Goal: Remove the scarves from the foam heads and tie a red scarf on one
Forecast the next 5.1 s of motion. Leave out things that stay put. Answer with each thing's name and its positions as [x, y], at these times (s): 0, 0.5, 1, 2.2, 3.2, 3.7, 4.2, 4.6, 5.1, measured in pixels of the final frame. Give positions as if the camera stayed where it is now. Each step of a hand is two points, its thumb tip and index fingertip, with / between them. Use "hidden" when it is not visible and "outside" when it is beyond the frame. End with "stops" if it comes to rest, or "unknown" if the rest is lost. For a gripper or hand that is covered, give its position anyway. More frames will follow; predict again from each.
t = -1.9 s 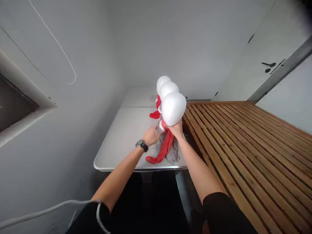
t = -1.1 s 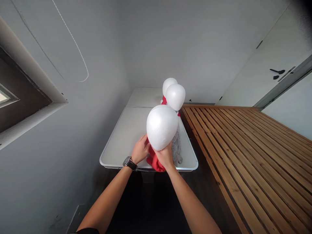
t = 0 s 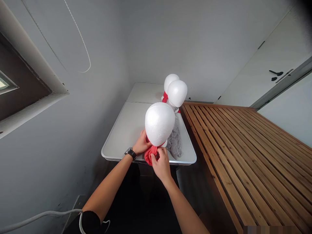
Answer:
white foam head: [160, 125] [159, 128] [159, 128] [159, 128] [159, 128] [159, 128] [159, 129] [131, 104] [131, 93]
coral scarf: [151, 155] [153, 159] [152, 158] [151, 151] [146, 144] [178, 147] [159, 122] stops
left hand: [154, 143]/[151, 131] [156, 147]/[154, 151] [157, 150]/[150, 154] [147, 149]/[145, 147] [140, 140]/[141, 141] [140, 131]/[139, 134] [158, 153]/[150, 136] [143, 126]/[136, 118] unknown
right hand: [153, 154]/[154, 153] [156, 144]/[154, 150] [155, 145]/[157, 151] [157, 146]/[158, 145] [172, 141]/[171, 141] [173, 130]/[175, 126] [166, 143]/[164, 135] [162, 145]/[159, 141] [154, 149]/[152, 143]

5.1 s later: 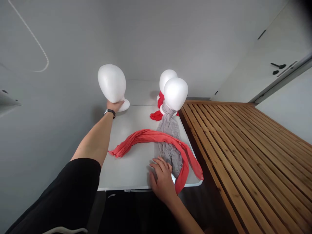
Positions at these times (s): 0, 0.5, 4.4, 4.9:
white foam head: [114, 103] [116, 92] [114, 96] [114, 96]
grey scarf: [169, 130] [169, 130] [148, 192] [146, 187]
right hand: [151, 173]/[147, 167] [177, 133]/[178, 128] [151, 170]/[154, 182] [172, 162]/[170, 172]

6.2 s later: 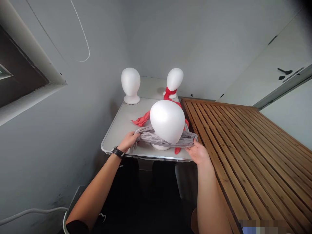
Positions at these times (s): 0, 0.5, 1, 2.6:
white foam head: [167, 122] [167, 122] [167, 122] [123, 95]
grey scarf: [158, 139] [178, 150] [188, 149] [188, 141]
left hand: [142, 132]/[142, 136] [137, 121]/[138, 123] [144, 128]/[140, 121] [127, 119]/[116, 111]
right hand: [191, 137]/[189, 137] [184, 128]/[185, 125] [178, 127]/[180, 119] [168, 112]/[168, 110]

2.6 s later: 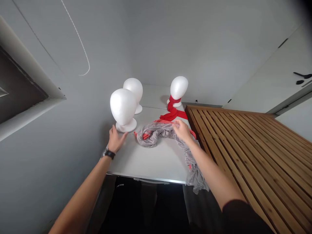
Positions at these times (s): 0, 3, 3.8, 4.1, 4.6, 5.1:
white foam head: [178, 89] [181, 157] [171, 153] [172, 156] stops
red scarf: [173, 112] [154, 199] [157, 187] [157, 188] [158, 187] [156, 179]
left hand: [128, 133]/[117, 124] [147, 214]/[153, 196] [165, 168]/[160, 161] [162, 168]/[160, 164] [165, 170]/[163, 165] [160, 167]/[162, 168]
right hand: [173, 125]/[173, 122] [164, 167]/[167, 156] [164, 166]/[167, 154] [165, 167]/[169, 158] [160, 170]/[162, 178] [166, 167]/[168, 174]

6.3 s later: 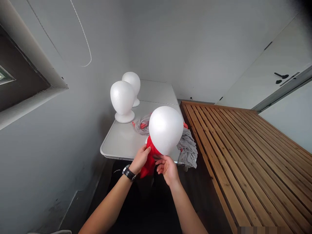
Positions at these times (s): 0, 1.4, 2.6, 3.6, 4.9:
red scarf: [150, 159] [149, 155] [147, 152] [150, 157] [156, 160]
right hand: [161, 153]/[157, 159] [166, 148]/[167, 151] [171, 152]/[171, 156] [157, 159]/[154, 170] [190, 162]/[187, 163]

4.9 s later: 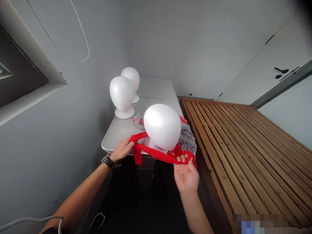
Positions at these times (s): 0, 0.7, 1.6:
red scarf: [156, 153] [192, 137] [139, 123]
left hand: [136, 142]/[136, 145] [127, 128]/[128, 128] [152, 146]/[148, 132]
right hand: [189, 155]/[187, 156] [200, 141]/[204, 142] [172, 137]/[170, 128]

